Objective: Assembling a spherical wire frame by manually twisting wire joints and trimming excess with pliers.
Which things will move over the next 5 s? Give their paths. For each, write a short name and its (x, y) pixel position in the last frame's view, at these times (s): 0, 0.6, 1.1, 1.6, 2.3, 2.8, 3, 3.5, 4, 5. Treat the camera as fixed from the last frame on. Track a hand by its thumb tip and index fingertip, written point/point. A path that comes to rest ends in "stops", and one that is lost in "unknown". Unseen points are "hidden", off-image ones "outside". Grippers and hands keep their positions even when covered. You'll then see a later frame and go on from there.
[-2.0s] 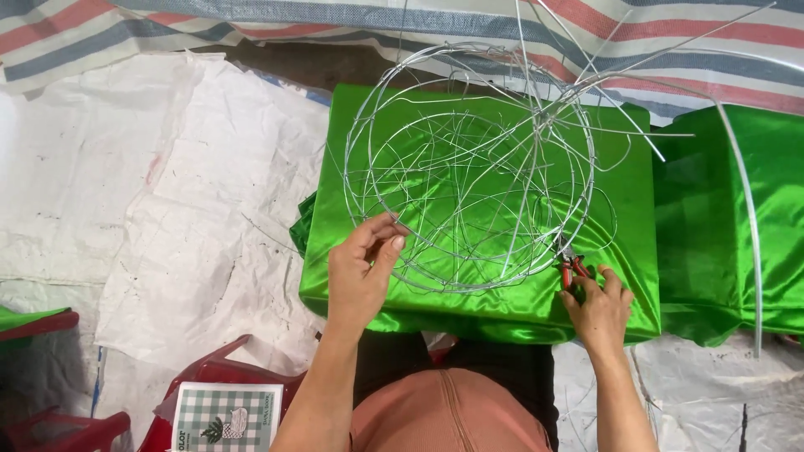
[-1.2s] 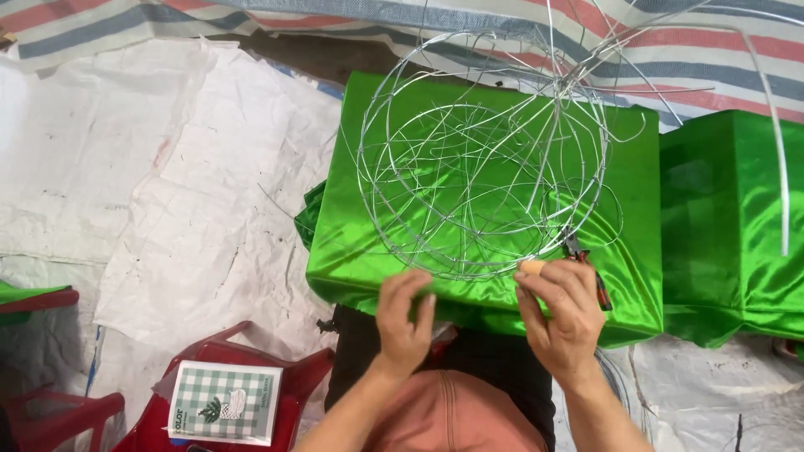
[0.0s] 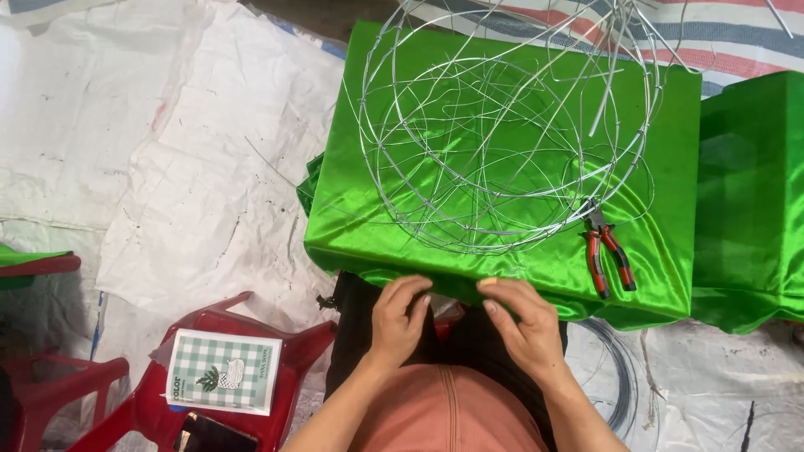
spherical silver wire frame: (505, 126) (506, 113) (505, 111) (504, 114) (508, 115) (502, 111) (489, 109) (486, 101) (481, 106) (482, 108)
left hand: (426, 295)/(430, 283) (455, 242)/(457, 240) (462, 238)/(462, 239) (427, 253)/(427, 234) (429, 244)/(425, 240) (436, 236)/(431, 236) (430, 232)/(427, 232) (434, 230)/(431, 232) (457, 259)/(459, 249) (479, 233)/(482, 230)
right hand: (486, 304)/(480, 288) (459, 237)/(463, 234) (470, 228)/(465, 233) (465, 233)/(467, 222) (444, 250)/(441, 241) (438, 239)/(439, 236) (459, 269)/(458, 261) (474, 236)/(470, 239) (473, 233)/(466, 235) (504, 225)/(500, 221)

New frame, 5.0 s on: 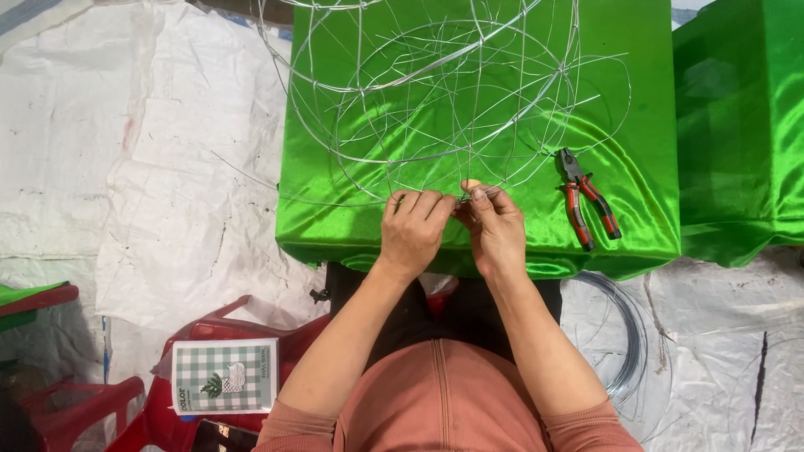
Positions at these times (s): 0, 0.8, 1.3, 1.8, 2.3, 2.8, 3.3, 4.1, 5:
spherical silver wire frame: (433, 69) (434, 69) (434, 77) (433, 78) (447, 90) (437, 79) (446, 73) (445, 69) (454, 90)
left hand: (447, 202)/(450, 198) (443, 204)/(453, 198) (445, 205)/(453, 203) (456, 214)/(462, 209) (442, 266)/(447, 253) (395, 220)/(393, 190) (427, 208)/(424, 173) (438, 211)/(429, 172) (390, 243)/(384, 217)
right hand: (474, 190)/(471, 187) (473, 193)/(473, 189) (468, 197)/(470, 194) (477, 222)/(475, 207) (472, 221)/(469, 212) (466, 210)/(464, 207) (481, 203)/(468, 197) (457, 184)/(445, 172) (479, 253)/(468, 246)

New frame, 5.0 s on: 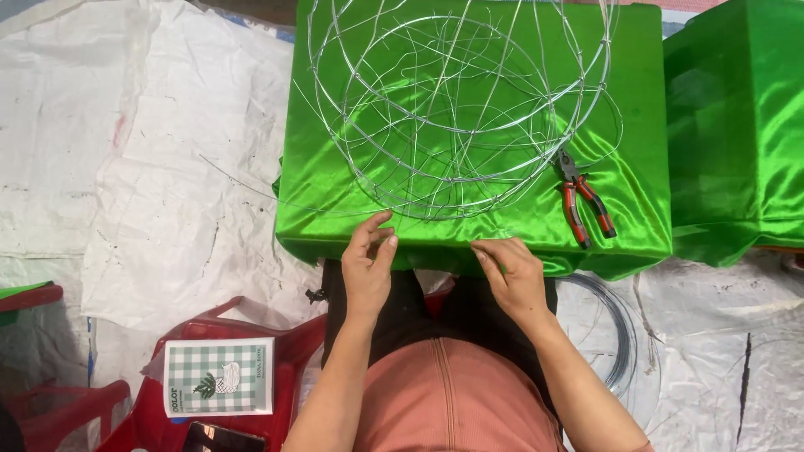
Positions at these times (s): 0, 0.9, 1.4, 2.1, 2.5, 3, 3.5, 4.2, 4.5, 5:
left hand: (393, 239)/(387, 213) (417, 245)/(414, 221) (433, 222)/(433, 235) (424, 223)/(430, 186) (442, 211)/(429, 164) (391, 232)/(392, 212) (389, 214)/(377, 193) (353, 187)/(325, 163) (356, 189)/(329, 166) (349, 43)/outside
right hand: (481, 249)/(470, 243) (462, 247)/(454, 239) (429, 218)/(428, 205) (459, 232)/(455, 213) (464, 236)/(460, 217) (478, 230)/(476, 214) (489, 231)/(487, 217) (618, 136)/(658, 94) (574, 76)/(592, 27) (540, 9)/outside

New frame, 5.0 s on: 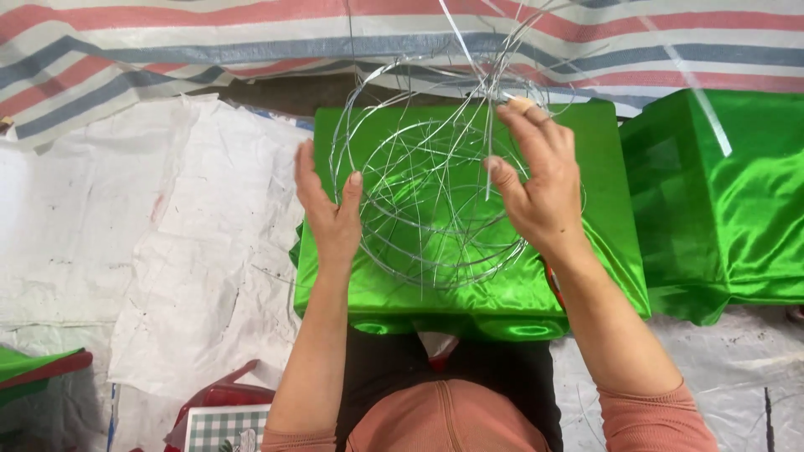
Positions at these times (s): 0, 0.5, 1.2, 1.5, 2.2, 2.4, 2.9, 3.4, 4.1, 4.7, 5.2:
left hand: (354, 173)/(306, 142) (414, 166)/(346, 72) (381, 151)/(366, 95) (369, 160)/(379, 102) (394, 174)/(370, 91) (397, 173)/(370, 94) (392, 165)/(369, 97) (395, 165)/(373, 102) (397, 158)/(374, 101) (392, 159)/(370, 100) (399, 159)/(382, 111)
right hand: (487, 156)/(499, 110) (470, 160)/(483, 111) (480, 112)/(504, 69) (444, 116)/(466, 90) (423, 125)/(437, 69) (410, 124)/(435, 73) (421, 146)/(434, 82) (440, 130)/(443, 94) (451, 112)/(462, 81) (469, 112)/(473, 94) (448, 116)/(467, 128)

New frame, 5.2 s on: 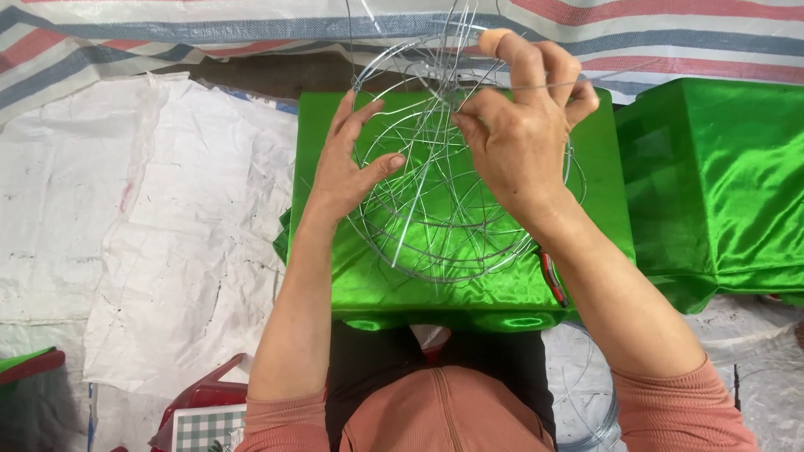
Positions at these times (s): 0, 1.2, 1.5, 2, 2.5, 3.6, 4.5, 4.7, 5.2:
spherical silver wire frame: (455, 161) (450, 160) (446, 159) (446, 153) (454, 160) (458, 160) (459, 152) (474, 157) (475, 156)
left hand: (403, 158)/(382, 102) (457, 149)/(445, 51) (472, 98)/(438, 46) (469, 88)/(434, 49) (466, 89)/(440, 67) (470, 116)/(447, 72) (481, 80)/(461, 55) (501, 83)/(477, 48) (518, 89)/(471, 7)
right hand: (457, 111)/(479, 125) (472, 103)/(484, 117) (461, 131)/(470, 108) (463, 158)/(477, 170) (405, 165)/(414, 180) (356, 174)/(356, 177) (376, 190)/(386, 175) (344, 221)/(355, 193) (331, 250)/(334, 201)

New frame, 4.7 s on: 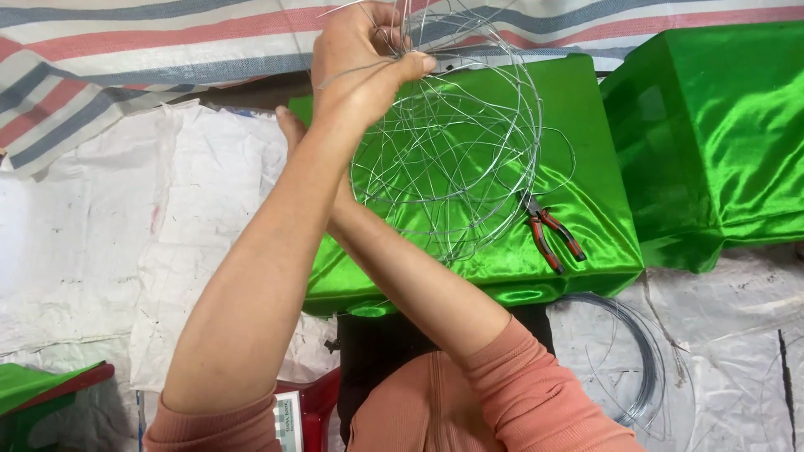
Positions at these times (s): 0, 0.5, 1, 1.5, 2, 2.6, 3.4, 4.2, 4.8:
left hand: (435, 63)/(407, 34) (449, 66)/outside (379, 97)/(341, 34) (309, 258)/(300, 245) (310, 289)/(309, 276) (333, 237)/(339, 227) (335, 206)/(341, 197) (321, 196)/(332, 189) (334, 193)/(350, 194)
right hand: (317, 214)/(323, 187) (305, 241)/(299, 195) (445, 266)/(437, 237) (525, 282)/(521, 268) (517, 279)/(513, 264) (573, 194)/(577, 175) (528, 153)/(539, 135) (525, 166)/(525, 165) (527, 166)/(529, 164)

